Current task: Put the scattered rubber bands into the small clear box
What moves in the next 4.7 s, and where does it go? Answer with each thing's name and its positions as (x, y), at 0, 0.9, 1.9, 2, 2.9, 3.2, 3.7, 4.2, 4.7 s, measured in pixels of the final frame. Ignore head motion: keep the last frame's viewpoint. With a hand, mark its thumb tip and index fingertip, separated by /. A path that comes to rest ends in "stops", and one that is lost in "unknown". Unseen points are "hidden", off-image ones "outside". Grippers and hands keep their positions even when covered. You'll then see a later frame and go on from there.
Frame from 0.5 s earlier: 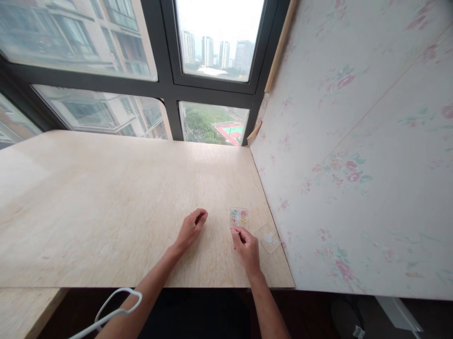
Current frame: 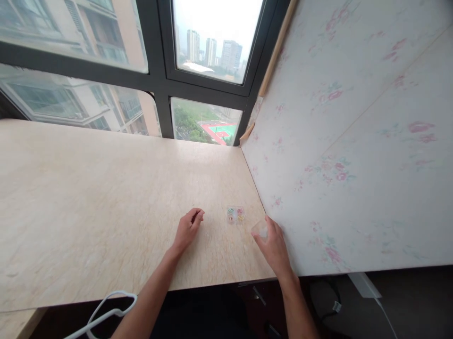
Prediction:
clear plastic lid with white sticker: (262, 232) (258, 229) (233, 226) (233, 221) (236, 213) stops
left hand: (202, 213)/(203, 217) (211, 227)/(214, 225) (228, 241)/(225, 211) (229, 235)/(228, 207) (230, 222)/(232, 203) (230, 223)/(231, 204) (231, 225)/(229, 202) (224, 209)/(227, 210) (222, 207)/(224, 210)
right hand: (255, 232)/(263, 217) (277, 230)/(258, 212) (239, 245)/(250, 212) (241, 237)/(246, 210) (241, 221)/(244, 203) (241, 221)/(240, 203) (240, 221)/(240, 204) stops

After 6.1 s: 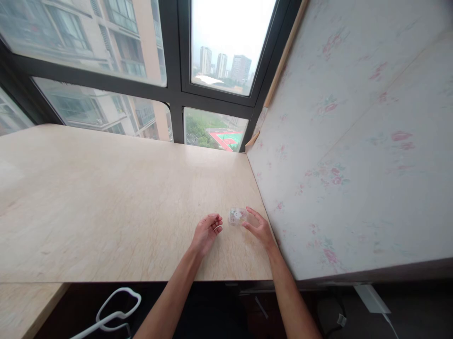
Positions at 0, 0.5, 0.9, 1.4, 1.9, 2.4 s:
left hand: (217, 215)/(218, 217) (261, 285)/(263, 291) (263, 325)/(267, 324) outside (269, 326)/(285, 315) (217, 231)/(220, 232)
right hand: (243, 222)/(246, 209) (248, 219)/(249, 209) (251, 217)/(250, 211) (250, 217)/(250, 212) (251, 217)/(250, 212) (260, 216)/(257, 214)

